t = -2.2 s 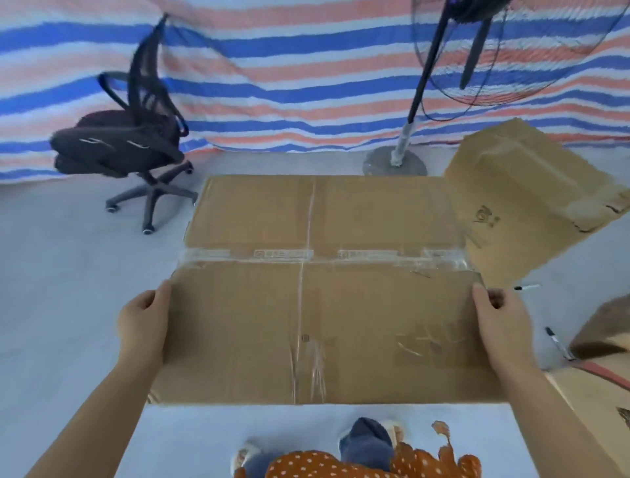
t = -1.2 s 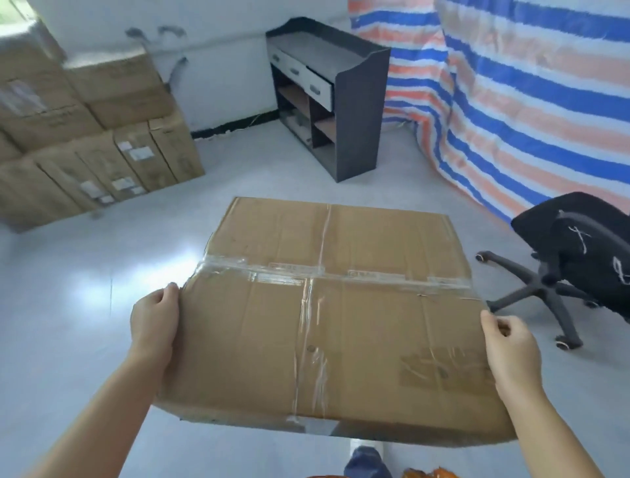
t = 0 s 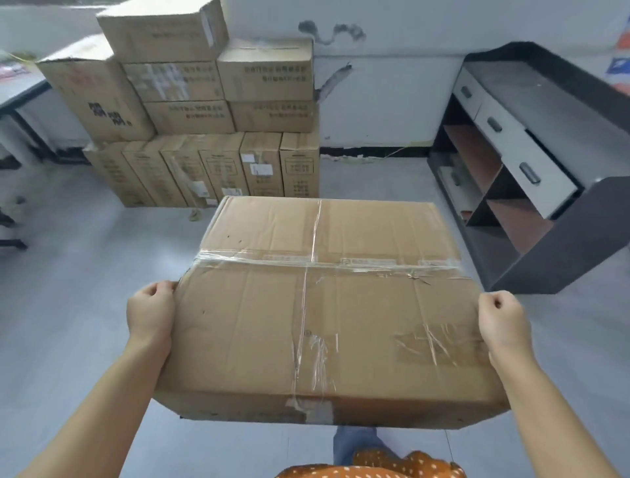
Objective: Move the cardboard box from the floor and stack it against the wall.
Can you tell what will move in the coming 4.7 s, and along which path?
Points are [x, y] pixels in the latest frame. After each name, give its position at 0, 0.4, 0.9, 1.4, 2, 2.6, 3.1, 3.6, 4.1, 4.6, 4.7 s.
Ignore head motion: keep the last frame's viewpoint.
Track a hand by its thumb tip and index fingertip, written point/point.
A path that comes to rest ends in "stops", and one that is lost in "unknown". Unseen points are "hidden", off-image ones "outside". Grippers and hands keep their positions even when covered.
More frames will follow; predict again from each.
wide cardboard box with clear tape: [329, 307] [323, 182] [282, 85] [269, 27] [265, 28] [265, 30] [263, 27] [263, 34] [263, 34] hidden hidden
left hand: [168, 289]/[184, 286] [205, 169]/[217, 165] [185, 60]/[194, 58] outside [216, 2]/outside [215, 23]/[207, 5] [213, 20]/[207, 5] outside [219, 67]/[226, 60] [250, 114]/[258, 106] [253, 124]/[260, 115]
right hand: [489, 300]/[482, 312] [431, 147]/[427, 154] [362, 51]/[358, 60] outside/[333, 1] [311, 0]/[313, 4] [307, 10]/[312, 22] [300, 8]/[309, 8] [254, 9]/outside [242, 82]/[255, 82] [218, 136]/[236, 147] [215, 155]/[228, 162]

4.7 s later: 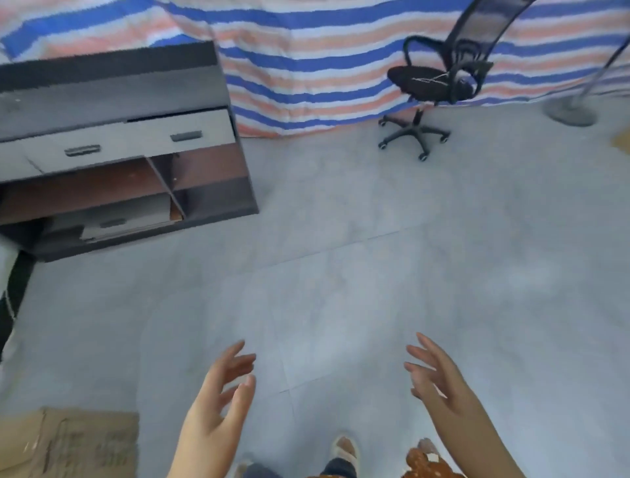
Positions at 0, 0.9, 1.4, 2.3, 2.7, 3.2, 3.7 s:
left hand: [248, 381]/[252, 348] [512, 189]/[538, 178] outside outside outside outside outside
right hand: [414, 369]/[415, 334] [629, 279]/outside outside outside outside outside outside

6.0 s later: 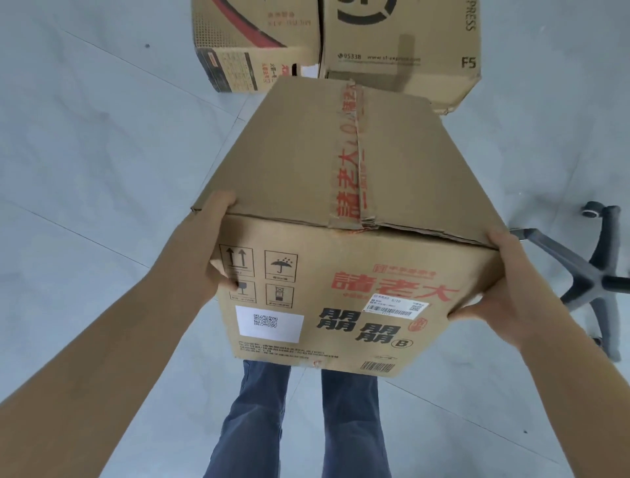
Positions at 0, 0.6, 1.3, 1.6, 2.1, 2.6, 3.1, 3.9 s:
tall cardboard box with red-lettered tape: [346, 222] [229, 319] outside outside hidden hidden hidden hidden
left hand: [237, 193]/[235, 190] outside unknown
right hand: [482, 231]/[466, 232] [593, 389]/[515, 317] unknown

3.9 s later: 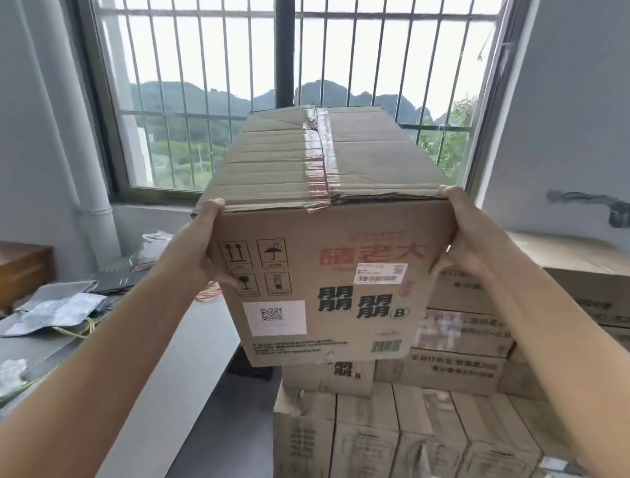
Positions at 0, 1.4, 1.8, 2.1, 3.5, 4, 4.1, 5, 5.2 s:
left hand: [227, 200]/[230, 217] [281, 200]/[277, 199] [295, 278]/[299, 273] [313, 328]/[318, 329] unknown
right hand: [435, 189]/[429, 197] [396, 207]/[406, 205] [395, 309]/[399, 289] [410, 377]/[419, 365] unknown

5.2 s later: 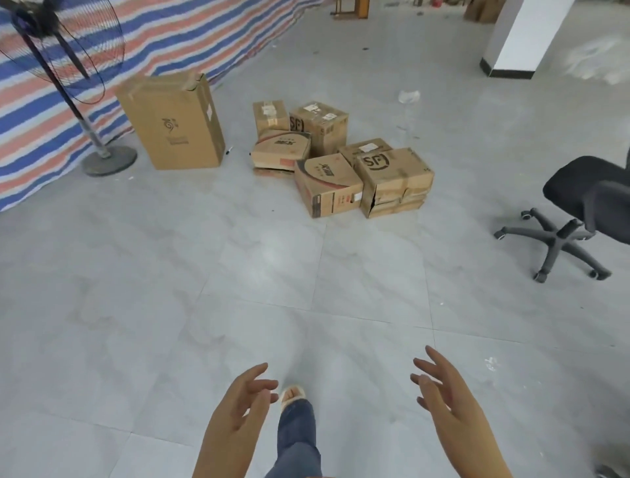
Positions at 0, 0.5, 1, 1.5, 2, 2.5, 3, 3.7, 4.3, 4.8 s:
Micro-ATX carton with red and black curve: [328, 184] [328, 184] [328, 184] [328, 184] [328, 184] [328, 184] [327, 183] [321, 127] [322, 118] [352, 142]
left hand: [261, 396]/[272, 370] [261, 218]/[269, 204] [317, 129]/[321, 121] [318, 114]/[322, 108] [314, 98]/[317, 91] [315, 162]/[312, 166] [309, 189]/[310, 192] [295, 111]/[297, 110] [318, 100]/[314, 103] [389, 136]/[383, 142]
right hand: [420, 380]/[421, 347] [365, 230]/[368, 215] [390, 137]/[390, 127] [378, 119]/[380, 114] [367, 98]/[368, 98] [355, 150]/[353, 151] [352, 179]/[354, 183] [350, 104]/[347, 108] [329, 82]/[328, 85] [329, 99]/[329, 103]

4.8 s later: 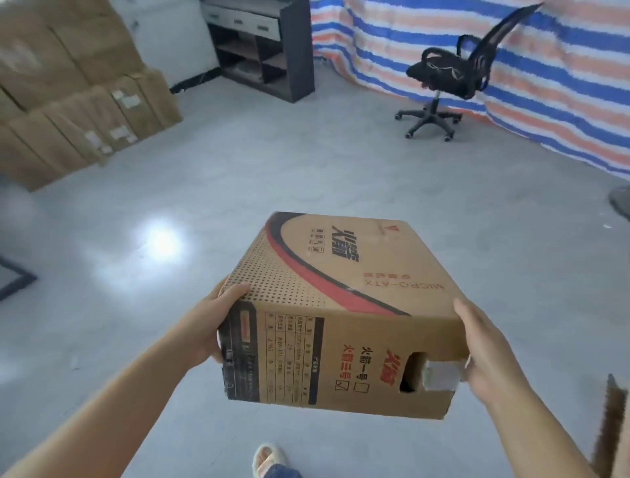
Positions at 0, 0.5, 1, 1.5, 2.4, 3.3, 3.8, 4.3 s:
Micro-ATX carton with red and black curve: [343, 310] [164, 262] [119, 195] [90, 158] [70, 87] [21, 24] outside outside
left hand: [244, 282]/[247, 277] [32, 255]/[44, 253] [19, 195]/[27, 197] [8, 166]/[17, 171] [14, 87]/[21, 90] outside outside outside
right hand: [455, 302]/[442, 298] [246, 219]/[243, 220] [179, 152]/[177, 156] [129, 114]/[129, 120] [98, 60]/[100, 63] [48, 5]/[48, 6] outside outside

